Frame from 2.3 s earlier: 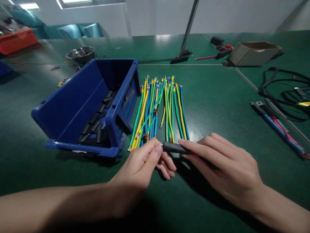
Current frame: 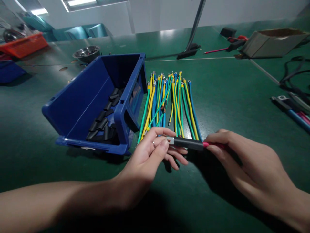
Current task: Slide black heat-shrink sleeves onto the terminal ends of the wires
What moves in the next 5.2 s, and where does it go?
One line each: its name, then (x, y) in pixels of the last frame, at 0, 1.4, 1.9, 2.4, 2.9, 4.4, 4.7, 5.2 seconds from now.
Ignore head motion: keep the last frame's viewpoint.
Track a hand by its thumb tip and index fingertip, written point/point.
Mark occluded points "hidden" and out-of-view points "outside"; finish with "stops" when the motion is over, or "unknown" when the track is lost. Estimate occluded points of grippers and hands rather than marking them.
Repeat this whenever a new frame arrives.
left hand: (171, 138)/(174, 137) (173, 140)/(178, 142) (173, 140)/(175, 139) (173, 140)/(175, 158) (177, 143)/(180, 161) (179, 138)/(179, 153) (181, 140)/(180, 157) (176, 141)/(181, 140)
right hand: (209, 148)/(205, 148) (211, 150)/(196, 145) (209, 150)/(198, 143) (206, 150)/(202, 145) (203, 150)/(205, 157) (207, 151)/(199, 142) stops

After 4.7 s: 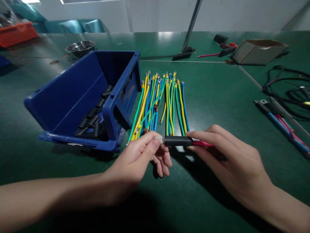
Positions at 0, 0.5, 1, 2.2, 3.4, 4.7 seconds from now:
left hand: (170, 137)/(169, 154) (166, 138)/(171, 138) (166, 139)/(170, 141) (165, 140)/(171, 142) (169, 139)/(171, 142) (164, 137)/(172, 141)
right hand: (195, 146)/(188, 138) (195, 146)/(187, 138) (190, 150)/(187, 140) (189, 152)/(186, 145) (190, 150)/(189, 148) (186, 150)/(185, 148)

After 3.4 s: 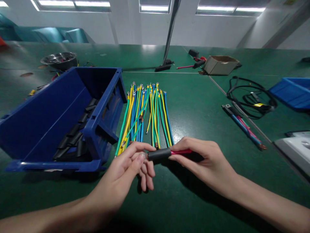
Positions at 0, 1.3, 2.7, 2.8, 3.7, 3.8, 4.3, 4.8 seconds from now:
red wire with black heat-shrink sleeve: (169, 153) (168, 152) (174, 160) (173, 160) (170, 155) stops
left hand: (152, 150)/(156, 152) (147, 149)/(156, 151) (155, 155)/(156, 174) (156, 156)/(156, 174) (155, 151)/(147, 169) (155, 151)/(148, 169) (155, 151)/(149, 171) (145, 150)/(141, 177)
right hand: (172, 157)/(171, 155) (168, 158)/(169, 156) (177, 166)/(176, 166) (179, 163)/(176, 166) (177, 156)/(170, 153) (177, 156)/(171, 153) (178, 161)/(172, 160) (179, 158)/(172, 156)

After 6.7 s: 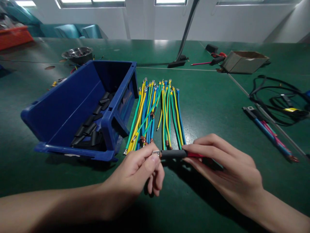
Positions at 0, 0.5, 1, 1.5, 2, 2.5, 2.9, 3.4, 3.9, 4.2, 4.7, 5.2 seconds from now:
left hand: (163, 153)/(160, 172) (163, 153)/(158, 173) (163, 153)/(159, 172) (163, 151)/(160, 172) (162, 149)/(158, 173) (165, 150)/(159, 166) (162, 150)/(159, 166) (164, 150)/(159, 165) (166, 153)/(161, 176) (165, 149)/(162, 172) (163, 152)/(162, 168) (168, 153)/(163, 176)
right hand: (189, 156)/(184, 152) (188, 157)/(184, 152) (190, 156)/(183, 152) (188, 158)/(182, 151) (189, 155)/(183, 151) (191, 156)/(182, 151) (186, 161)/(182, 154) (186, 161)/(180, 154) (188, 158)/(181, 152) (185, 160)/(178, 150) (191, 155)/(183, 152) (187, 158)/(183, 152)

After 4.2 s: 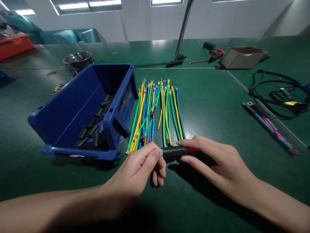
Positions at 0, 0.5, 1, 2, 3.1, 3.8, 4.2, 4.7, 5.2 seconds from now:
red wire with black heat-shrink sleeve: (184, 150) (183, 151) (181, 150) (179, 149) (181, 147) (194, 127) (198, 120) (185, 126) (186, 123)
left hand: (165, 146)/(163, 169) (163, 150)/(163, 166) (168, 150)/(164, 173) (165, 147)/(163, 170) (165, 148)/(164, 167) (170, 189)/(180, 189) (176, 203)/(186, 181) (174, 200)/(185, 180) (173, 201)/(184, 182)
right hand: (185, 157)/(178, 147) (190, 152)/(182, 149) (187, 155)/(183, 149) (187, 155)/(181, 144) (189, 154)/(187, 149) (200, 134)/(198, 132) (203, 134)/(196, 122) (187, 144)/(183, 132) (189, 140)/(181, 127)

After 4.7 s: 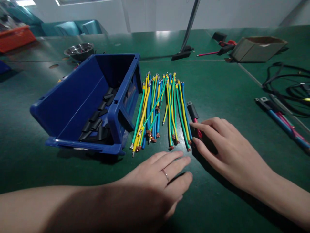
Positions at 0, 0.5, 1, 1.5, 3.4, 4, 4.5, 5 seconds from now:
red wire with black heat-shrink sleeve: (196, 121) (196, 118) (201, 118) (216, 118) (276, 116) stops
left hand: (181, 197)/(192, 177) (180, 197)/(191, 178) (179, 194)/(192, 178) (181, 195)/(191, 179) (177, 190)/(189, 171) (180, 192)/(190, 163) (180, 189)/(184, 156) (180, 188)/(181, 153)
right hand: (195, 141)/(190, 128) (197, 137)/(188, 123) (200, 136)/(198, 124) (214, 127)/(215, 124) (244, 116)/(247, 108) (185, 146)/(177, 120) (161, 120)/(159, 91) (165, 106)/(161, 93)

